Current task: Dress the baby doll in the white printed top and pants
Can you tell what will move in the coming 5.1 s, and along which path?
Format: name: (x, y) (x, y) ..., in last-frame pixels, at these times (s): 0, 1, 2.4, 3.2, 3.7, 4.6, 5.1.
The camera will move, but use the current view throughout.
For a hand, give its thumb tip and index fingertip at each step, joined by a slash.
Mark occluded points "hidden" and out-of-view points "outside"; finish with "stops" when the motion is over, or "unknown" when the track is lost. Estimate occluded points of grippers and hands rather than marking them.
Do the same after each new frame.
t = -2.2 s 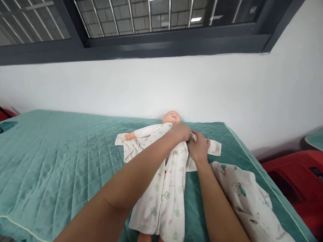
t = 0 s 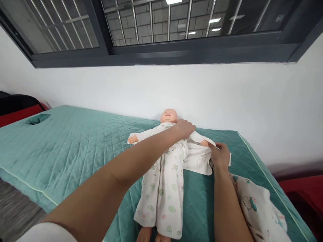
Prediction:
white pants with green and pink print: (164, 182) (164, 182) (158, 177) (154, 187) (157, 191) (156, 194) (156, 182)
white top with green print: (198, 157) (194, 163) stops
left hand: (185, 135)/(190, 131) (190, 141)/(193, 138) (168, 135)/(166, 132) (163, 137)/(164, 142) (151, 150)/(151, 157) (151, 153)/(151, 158) (154, 142)/(152, 149)
right hand: (210, 143)/(213, 144) (217, 144)/(220, 142) (168, 146)/(177, 131) (166, 149)/(172, 139) (175, 156)/(178, 156) (175, 173)/(179, 181) (175, 157)/(178, 163)

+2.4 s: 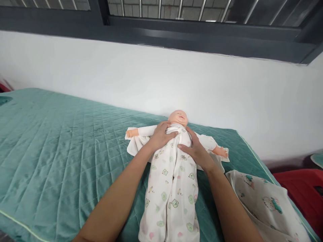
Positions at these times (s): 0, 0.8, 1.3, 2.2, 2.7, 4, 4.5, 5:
white pants with green and pink print: (172, 182) (169, 202) (169, 208) (169, 214) (169, 197) (169, 214) (171, 227) outside
left hand: (177, 132)/(174, 128) (174, 133)/(173, 139) (158, 149)/(157, 156) (158, 152)/(156, 157) (161, 139)/(158, 147) (155, 155)/(156, 162) (152, 179)/(150, 192) (152, 182)/(147, 193)
right hand: (178, 144)/(185, 127) (176, 147)/(182, 136) (185, 155)/(188, 155) (187, 175)/(192, 184) (186, 157)/(189, 164) (182, 177)/(188, 174) (180, 180)/(185, 184) (179, 199)/(182, 203)

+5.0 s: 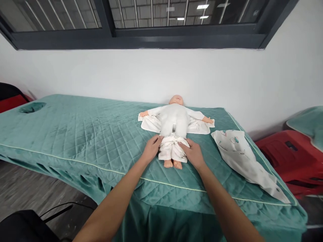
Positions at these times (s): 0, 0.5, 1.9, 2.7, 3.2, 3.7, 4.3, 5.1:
white pants with green and pink print: (173, 149) (173, 150) (174, 219) hidden hidden hidden (159, 113) (145, 144)
left hand: (162, 136)/(160, 143) (174, 167)/(167, 144) (139, 218)/(168, 170) unknown
right hand: (179, 142)/(181, 147) (178, 154)/(179, 151) unknown

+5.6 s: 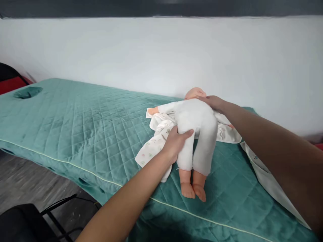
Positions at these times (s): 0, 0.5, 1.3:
baby doll with white cloth body: (196, 118) (160, 107) (124, 98)
left hand: (197, 129)/(192, 125) (154, 116)/(156, 116) (114, 104)/(118, 108)
right hand: (197, 96)/(201, 100) (174, 83)/(179, 90) (137, 86)/(142, 89)

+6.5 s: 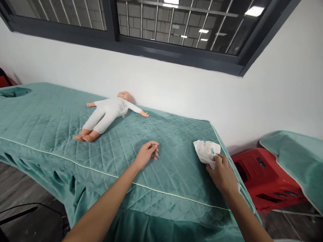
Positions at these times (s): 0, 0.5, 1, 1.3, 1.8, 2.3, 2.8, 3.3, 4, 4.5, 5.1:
white top with teal print: (209, 153) (163, 149) (173, 147) (169, 156) (164, 157) (163, 161) (164, 155) (165, 155) (167, 149) (169, 143) (168, 128)
white pants with teal print: hidden hidden (152, 142) (160, 142) (161, 144) (180, 145) (199, 146) (216, 157) (222, 162) stops
left hand: (160, 144)/(161, 146) (149, 140)/(150, 135) (153, 143)/(151, 139) (154, 145)/(151, 146) (149, 142)/(149, 141) (155, 149)/(157, 141) (153, 145)/(154, 142) (153, 144)/(154, 141) unknown
right hand: (209, 162)/(211, 158) (172, 139)/(173, 143) (151, 147)/(152, 135) (160, 146)/(160, 135) (163, 148)/(159, 141) unknown

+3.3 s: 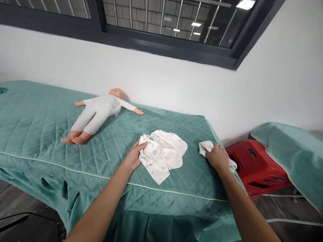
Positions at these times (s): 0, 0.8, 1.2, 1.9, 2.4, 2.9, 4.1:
white top with teal print: (161, 153) (164, 148) (166, 143) (164, 126) (158, 151) (158, 149) (161, 140)
white pants with teal print: (212, 152) (218, 156) stops
right hand: (209, 148)/(212, 144) (198, 139)/(201, 126) (180, 105)/(176, 104) (212, 117)/(202, 117) (167, 141)/(163, 138) (163, 137)/(167, 132) (164, 130)/(169, 126)

